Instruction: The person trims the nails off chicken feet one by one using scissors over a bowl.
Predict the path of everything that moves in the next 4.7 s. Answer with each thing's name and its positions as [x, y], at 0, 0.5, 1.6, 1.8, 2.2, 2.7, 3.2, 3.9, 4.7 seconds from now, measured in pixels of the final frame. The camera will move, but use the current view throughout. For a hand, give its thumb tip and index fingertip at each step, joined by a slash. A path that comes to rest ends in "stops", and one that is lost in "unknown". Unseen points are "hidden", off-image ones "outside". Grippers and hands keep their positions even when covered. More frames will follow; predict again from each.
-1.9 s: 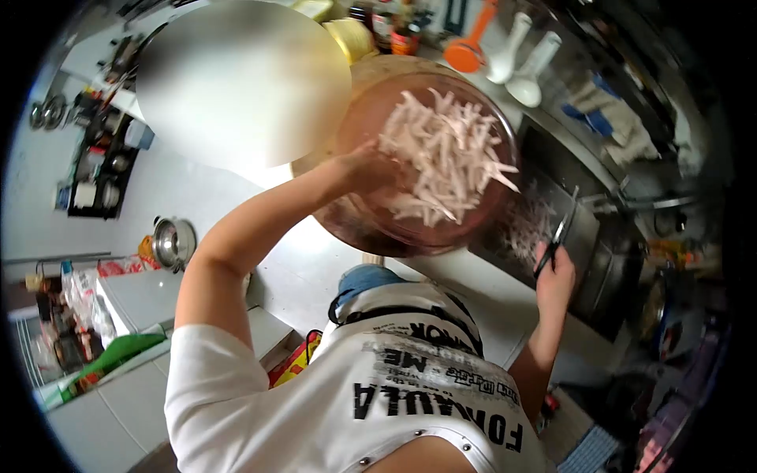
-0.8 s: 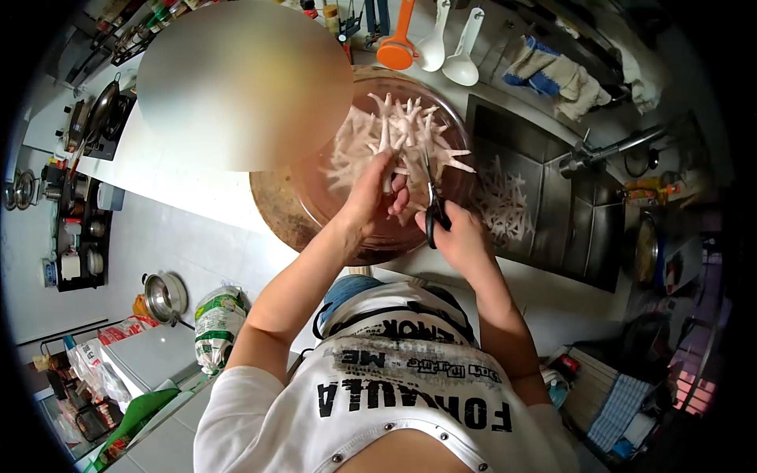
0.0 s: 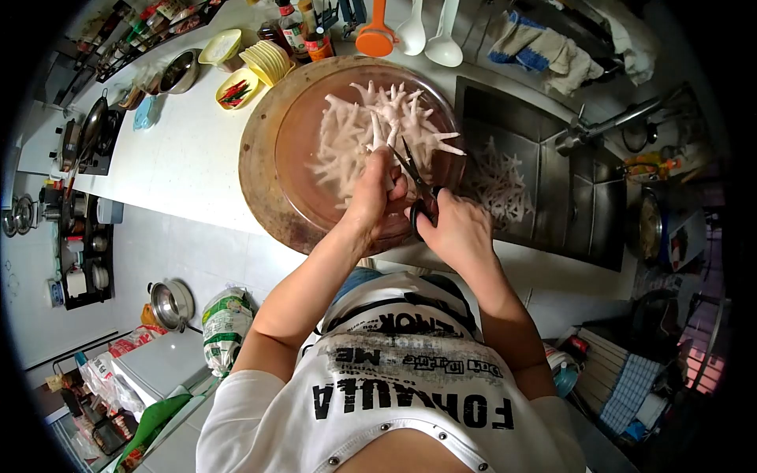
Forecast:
black-handled scissors: [420, 188] [424, 199] [422, 196] [423, 201] [435, 192] [431, 200] [444, 199] [427, 211] [575, 221]
raw chicken foot: [386, 150] [388, 153] [375, 170] [377, 172] [381, 170] [387, 187] [380, 175] [389, 191] hidden
left hand: [383, 146]/[393, 173] [386, 153]/[393, 175] [393, 173]/[396, 165] [391, 176]/[394, 171] [397, 172]/[399, 177] [388, 198]/[390, 178] [387, 181]/[383, 182] [388, 200]/[383, 193] [429, 156]/[437, 141]
right hand: [420, 212]/[442, 208] [419, 216]/[434, 221] [413, 214]/[442, 219] [415, 218]/[443, 229] [422, 206]/[442, 217] [428, 218]/[450, 225] [432, 217]/[453, 226] [428, 228]/[448, 226] [561, 229]/[553, 246]

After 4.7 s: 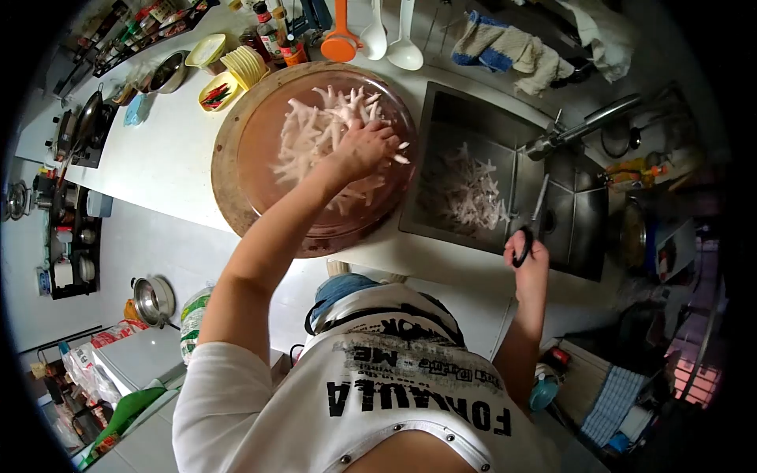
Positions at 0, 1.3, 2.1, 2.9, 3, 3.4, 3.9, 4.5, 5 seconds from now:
black-handled scissors: [533, 222] [354, 184] [375, 194] [337, 200] [338, 201] [352, 200] [367, 197] [377, 201] [345, 198]
raw chicken foot: [392, 150] [308, 164] [312, 171] [304, 185] [307, 186] [312, 195] [326, 181] [328, 183] [317, 184]
left hand: [383, 158]/[392, 143] [322, 161]/[310, 180] [320, 174]/[332, 151] [316, 188]/[316, 188] [319, 188]/[319, 189] [326, 195]/[338, 188] [324, 178]/[339, 171] [320, 172]/[330, 176] [328, 183]/[337, 184]
right hand: [517, 231]/[509, 249] [348, 205]/[368, 206] [363, 211]/[385, 227] [334, 220]/[362, 221] [337, 221]/[362, 223] [349, 216]/[370, 226] [360, 212]/[385, 229] [366, 213]/[391, 230] [337, 227]/[369, 223]

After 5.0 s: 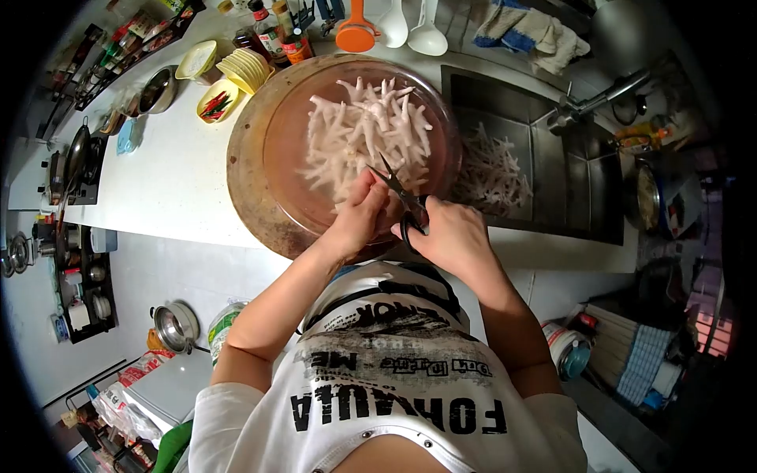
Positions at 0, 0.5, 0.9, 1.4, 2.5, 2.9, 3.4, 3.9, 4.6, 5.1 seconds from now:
black-handled scissors: [403, 197] [410, 204] [433, 163] [442, 159] [452, 181] [541, 188] [467, 190] [408, 152] [426, 187] [428, 192]
raw chicken foot: hidden hidden hidden hidden hidden hidden [362, 168] [378, 145] [387, 180] [391, 163]
left hand: [386, 184]/[393, 184] [383, 180]/[389, 183] [388, 180]/[400, 170] [373, 169]/[381, 166] [398, 161]/[400, 157] [378, 189]/[387, 177] [377, 167]/[377, 169] [378, 135]/[390, 134] [390, 162]/[397, 155] [404, 172]/[403, 170]
right hand: [400, 230]/[431, 221] [408, 224]/[432, 228] [406, 182]/[405, 190] [418, 177]/[418, 184] [440, 198]/[446, 213] [527, 191]/[517, 212] [451, 204]/[450, 214] [388, 163]/[392, 162] [412, 211]/[436, 208] [418, 214]/[448, 211]

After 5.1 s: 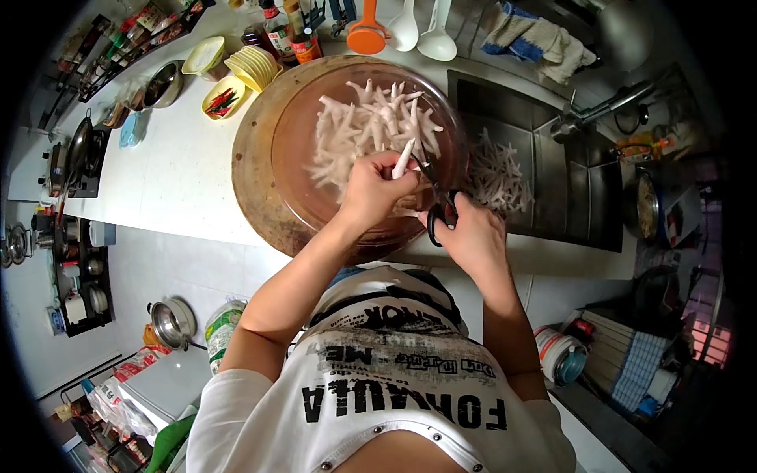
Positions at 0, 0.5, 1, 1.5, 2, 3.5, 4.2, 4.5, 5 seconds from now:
black-handled scissors: [435, 195] [427, 205] [426, 198] [423, 205] [440, 179] [432, 201] [400, 188] [404, 185] [413, 187]
raw chicken foot: [401, 166] [396, 174] [394, 182] [389, 183] hidden [384, 185] [372, 175] [374, 172] [375, 165]
left hand: [413, 175]/[412, 173] [403, 187]/[402, 182] [401, 183]/[396, 171] [393, 197]/[399, 181] [398, 196]/[407, 145] [385, 183]/[392, 179] [386, 174]/[395, 165] [395, 173]/[397, 158] [385, 168]/[382, 159]
right hand: [425, 217]/[454, 215] [428, 224]/[448, 227] [414, 219]/[447, 222] [414, 227]/[442, 230] [416, 194]/[422, 203] [427, 217]/[448, 225] [402, 214]/[430, 206] [410, 212]/[433, 206] [403, 210]/[433, 209]

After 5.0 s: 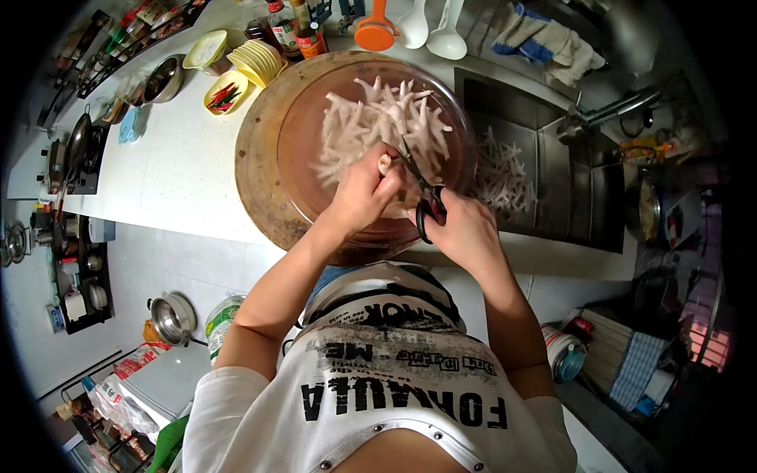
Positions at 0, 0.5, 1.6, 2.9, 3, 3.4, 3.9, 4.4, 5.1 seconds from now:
black-handled scissors: [423, 189] [430, 200] [482, 194] [421, 198] [422, 203] [439, 191] [442, 194] [444, 202] [445, 191]
left hand: [396, 169]/[392, 160] [400, 180]/[395, 174] [401, 184]/[408, 167] [398, 154]/[392, 170] [398, 155]/[393, 169] [402, 156]/[404, 170] [408, 177]/[406, 177] [410, 181]/[408, 177] [410, 180]/[414, 185]
right hand: [414, 213]/[443, 212] [425, 219]/[446, 226] [469, 207]/[469, 219] [427, 228]/[448, 219] [430, 230]/[449, 228] [427, 214]/[454, 215] [435, 223]/[464, 214] [445, 223]/[465, 220] [446, 218]/[473, 210]

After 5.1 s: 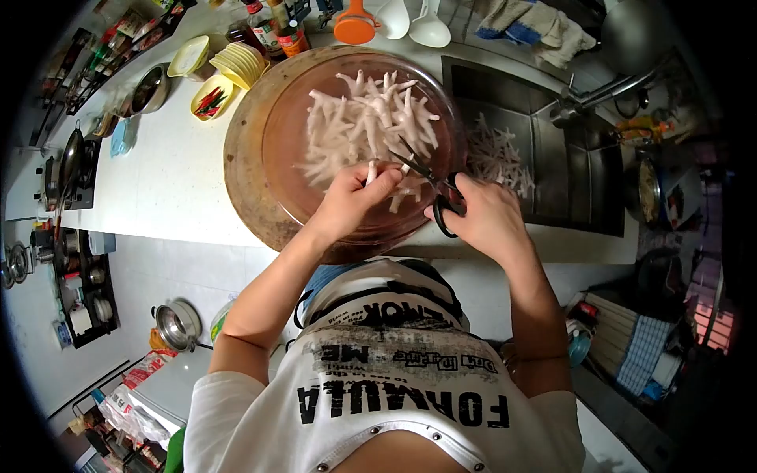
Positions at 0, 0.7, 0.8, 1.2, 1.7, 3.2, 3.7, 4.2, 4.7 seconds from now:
black-handled scissors: [433, 183] [443, 205] [447, 199] [425, 192] [427, 193] [513, 197] [392, 173] [374, 165] [377, 175]
raw chicken foot: [376, 174] [381, 182] [382, 178] [388, 180] [390, 185] hidden hidden hidden hidden
raw chicken foot: hidden hidden hidden hidden hidden hidden [328, 143] [346, 164] [353, 173]
left hand: [395, 174]/[400, 179] [393, 191]/[392, 189] [392, 189]/[386, 191] [390, 188]/[388, 180] [394, 194]/[391, 179] [381, 110]/[369, 94] [320, 140]/[331, 132] [350, 164]/[354, 156] [365, 178]/[361, 180]
right hand: [434, 211]/[463, 201] [448, 221]/[466, 219] [444, 220]/[467, 220] [428, 218]/[455, 207] [431, 217]/[455, 203] [499, 203]/[495, 215] [379, 197]/[401, 191] [375, 193]/[402, 180] [380, 207]/[411, 190]

